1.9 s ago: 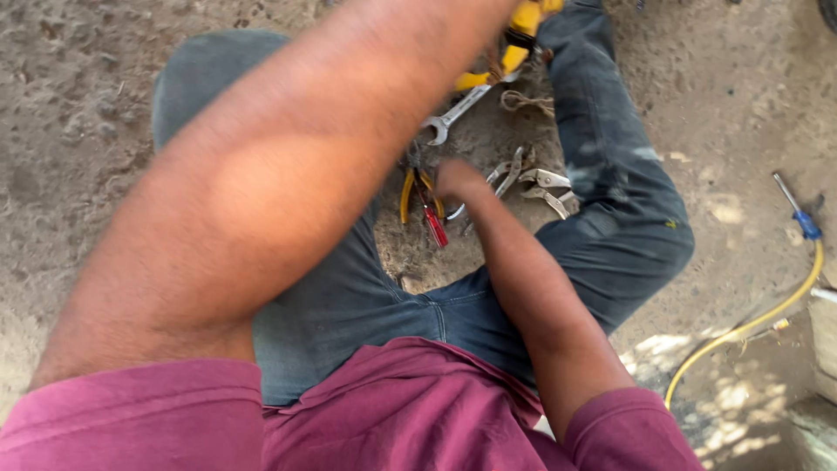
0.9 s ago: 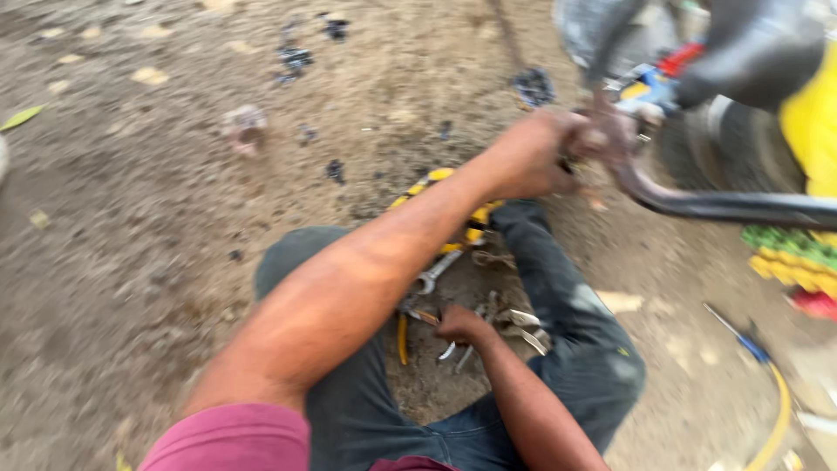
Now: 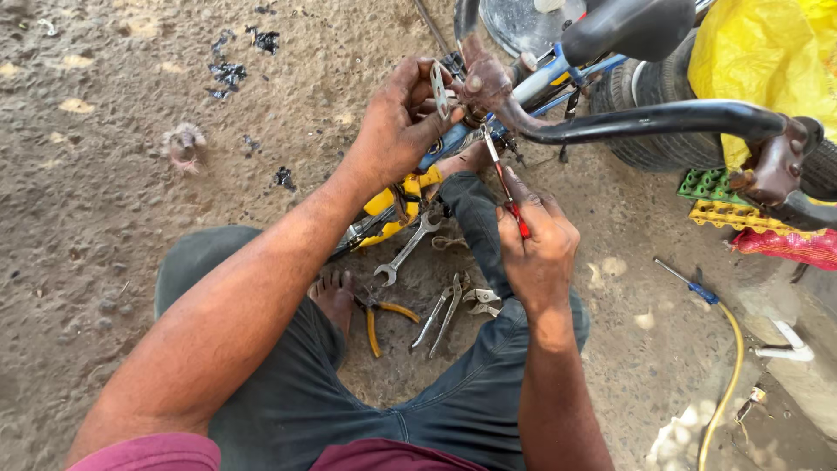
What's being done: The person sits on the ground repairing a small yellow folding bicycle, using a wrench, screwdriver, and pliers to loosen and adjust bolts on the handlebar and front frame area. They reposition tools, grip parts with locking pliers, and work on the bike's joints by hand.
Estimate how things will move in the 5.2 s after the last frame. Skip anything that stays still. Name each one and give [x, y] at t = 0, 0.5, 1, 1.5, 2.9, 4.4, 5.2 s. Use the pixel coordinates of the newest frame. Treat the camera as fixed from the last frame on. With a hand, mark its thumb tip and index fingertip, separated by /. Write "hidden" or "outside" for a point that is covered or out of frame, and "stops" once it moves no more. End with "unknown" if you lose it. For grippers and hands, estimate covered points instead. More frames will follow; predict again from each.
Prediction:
red-handled screwdriver: [506, 187] [516, 180] [472, 161] [491, 175] [515, 183] [497, 143] [490, 142]
small blue and yellow bicycle: [464, 131] [463, 130] [450, 116] [464, 134] [454, 144] [461, 135] [461, 135]
metal bracket: [441, 92] [439, 91] [424, 74] [443, 87] [449, 96] [448, 95] [459, 100]
left hand: [458, 114]/[451, 77] [461, 114]/[447, 78] [436, 102]/[432, 57] [457, 111]/[451, 76] [464, 138]/[449, 90] [459, 121]/[449, 71] [458, 134]/[450, 68]
right hand: [505, 213]/[510, 177] [528, 196]/[518, 164] [467, 184]/[464, 162] [492, 172]/[478, 181] [514, 208]/[515, 161] [515, 184]/[505, 142] [511, 190]/[500, 153]

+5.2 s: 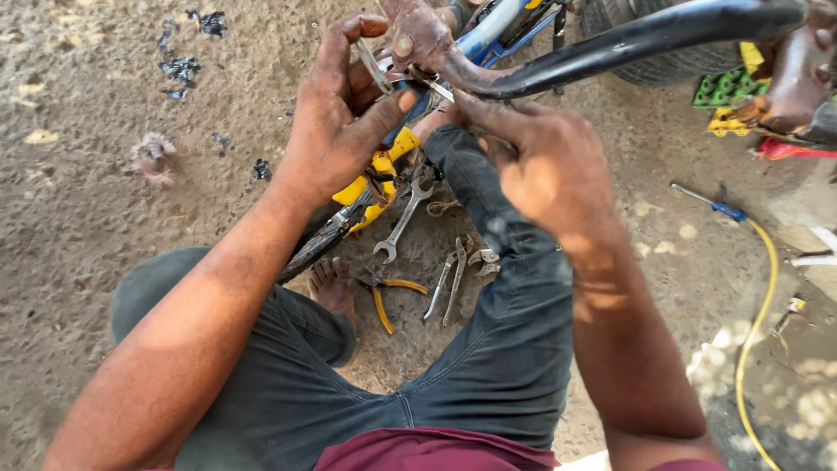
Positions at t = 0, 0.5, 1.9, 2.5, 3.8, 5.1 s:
red-handled screwdriver: [451, 98] [448, 90] [489, 142] [476, 133] [465, 131] [437, 116]
metal bracket: [375, 68] [377, 62] [367, 43] hidden [379, 36] [383, 44]
left hand: [408, 98]/[382, 21] [401, 94]/[377, 17] [403, 36]/[380, 40] [389, 21]/[399, 24] [408, 43]/[397, 29] [424, 40]/[400, 33]
right hand: [485, 149]/[465, 109] [495, 145]/[463, 94] [496, 171]/[496, 132] [481, 155]/[477, 121] [493, 175]/[486, 143] [436, 160]/[431, 118]

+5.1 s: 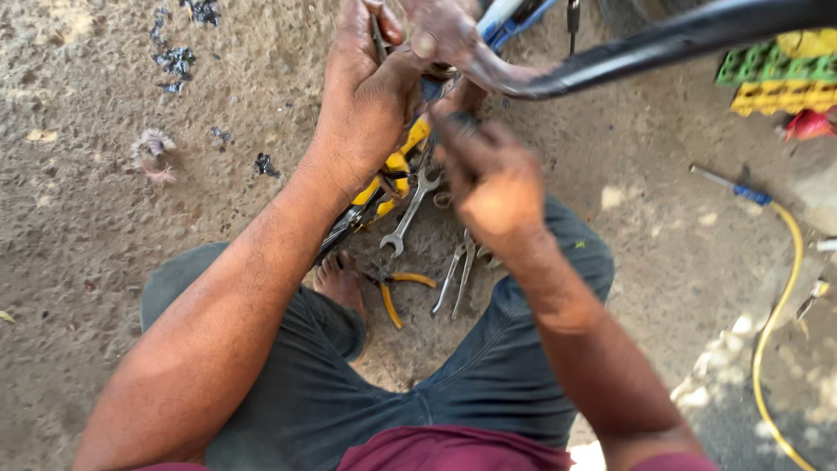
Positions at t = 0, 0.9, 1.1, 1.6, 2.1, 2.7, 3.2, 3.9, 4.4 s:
red-handled screwdriver: [442, 111] [447, 199] [449, 207] [446, 193] [445, 195] [441, 196] [440, 200] [472, 116] [478, 108]
metal bracket: [381, 37] hidden hidden [383, 62] [391, 72] [399, 84] [394, 79] [388, 70] [392, 66]
left hand: [426, 31]/[399, 24] [429, 5]/[424, 30] [454, 6]/[449, 23] [415, 68]/[406, 54] [388, 60]/[411, 48] [397, 53]/[409, 84] [386, 48]/[400, 78] [390, 37]/[403, 60] [393, 34]/[410, 66]
right hand: [442, 158]/[435, 115] [451, 218]/[453, 204] [450, 220]/[452, 207] [448, 212]/[450, 201] [445, 212]/[445, 201] [441, 213]/[444, 200] [439, 215]/[443, 199] [497, 168]/[494, 135] [510, 156]/[498, 118]

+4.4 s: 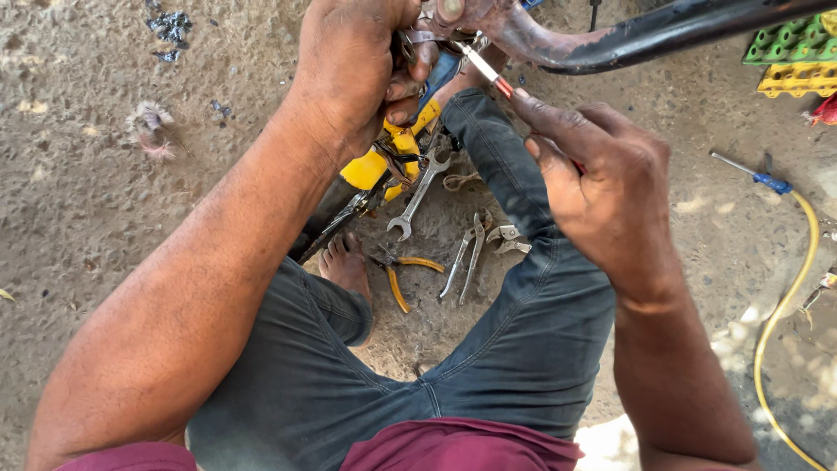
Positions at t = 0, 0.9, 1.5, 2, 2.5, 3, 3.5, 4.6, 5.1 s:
red-handled screwdriver: [505, 89] [463, 95] [499, 198] [494, 168] [492, 153] [489, 129] [521, 107] hidden hidden
small blue and yellow bicycle: [439, 72] [441, 56] [456, 75] [458, 69] [467, 76] [439, 48] [449, 36] [445, 46] [443, 42]
metal bracket: [412, 39] [428, 41] [470, 91] [502, 130] hidden hidden hidden hidden hidden
left hand: [415, 2]/[432, 39] [419, 20]/[439, 16] [504, 138]/[450, 25] [502, 148]/[447, 37] [518, 202]/[517, 77] [452, 79]/[443, 16] [450, 59]/[449, 14] [461, 59]/[457, 24] [446, 54]/[449, 33]
right hand: [537, 143]/[528, 100] [462, 129]/[472, 102] [486, 191]/[492, 169] [493, 185]/[490, 176] [486, 185]/[490, 175] [493, 155]/[508, 113] [503, 123]/[514, 89] [504, 103]/[517, 102] [479, 99]/[472, 114]

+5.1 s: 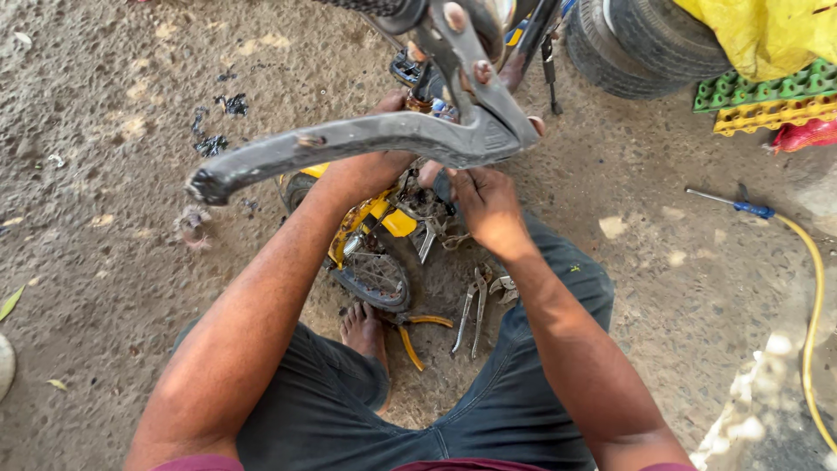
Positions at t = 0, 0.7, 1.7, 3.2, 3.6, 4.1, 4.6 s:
red-handled screwdriver: hidden hidden [456, 187] [457, 206] [488, 159] [482, 150] [462, 152]
left hand: [421, 139]/[423, 124] [424, 141]/[416, 117] [432, 132]/[428, 118] [450, 138]/[458, 121] [446, 159]/[448, 102] [457, 148]/[453, 97] [449, 141]/[450, 94]
right hand: [454, 168]/[451, 180] [446, 163]/[440, 168] [481, 134]/[455, 145] [477, 159]/[460, 159] [493, 176]/[495, 182] [478, 155]/[484, 156] [450, 152]/[451, 159]

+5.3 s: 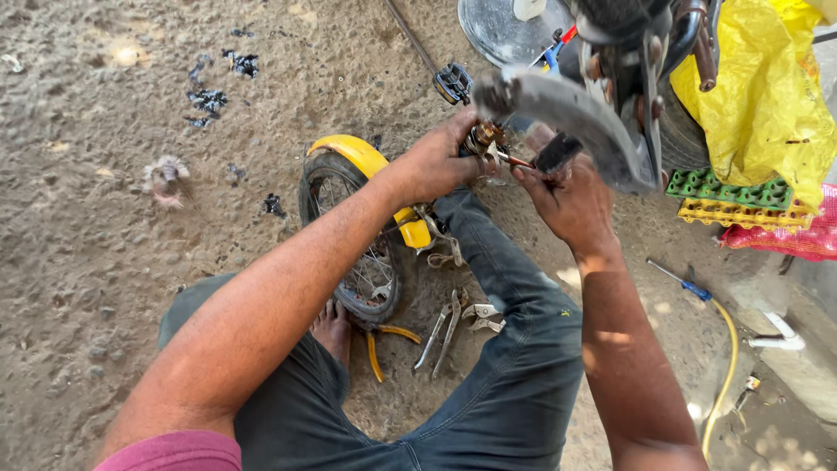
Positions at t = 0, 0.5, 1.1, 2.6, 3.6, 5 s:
red-handled screwdriver: [518, 162] [516, 158] hidden [512, 182] [515, 178] [515, 170]
left hand: [494, 167]/[497, 117] [493, 164]/[499, 123] [489, 175]/[493, 118] [487, 162]/[491, 110] [474, 175]/[498, 113] [488, 164]/[499, 124]
right hand: [518, 175]/[531, 173] [512, 168]/[521, 145] [493, 170]/[492, 159] [512, 189]/[507, 202] [509, 173]/[504, 175] [507, 174]/[509, 156]

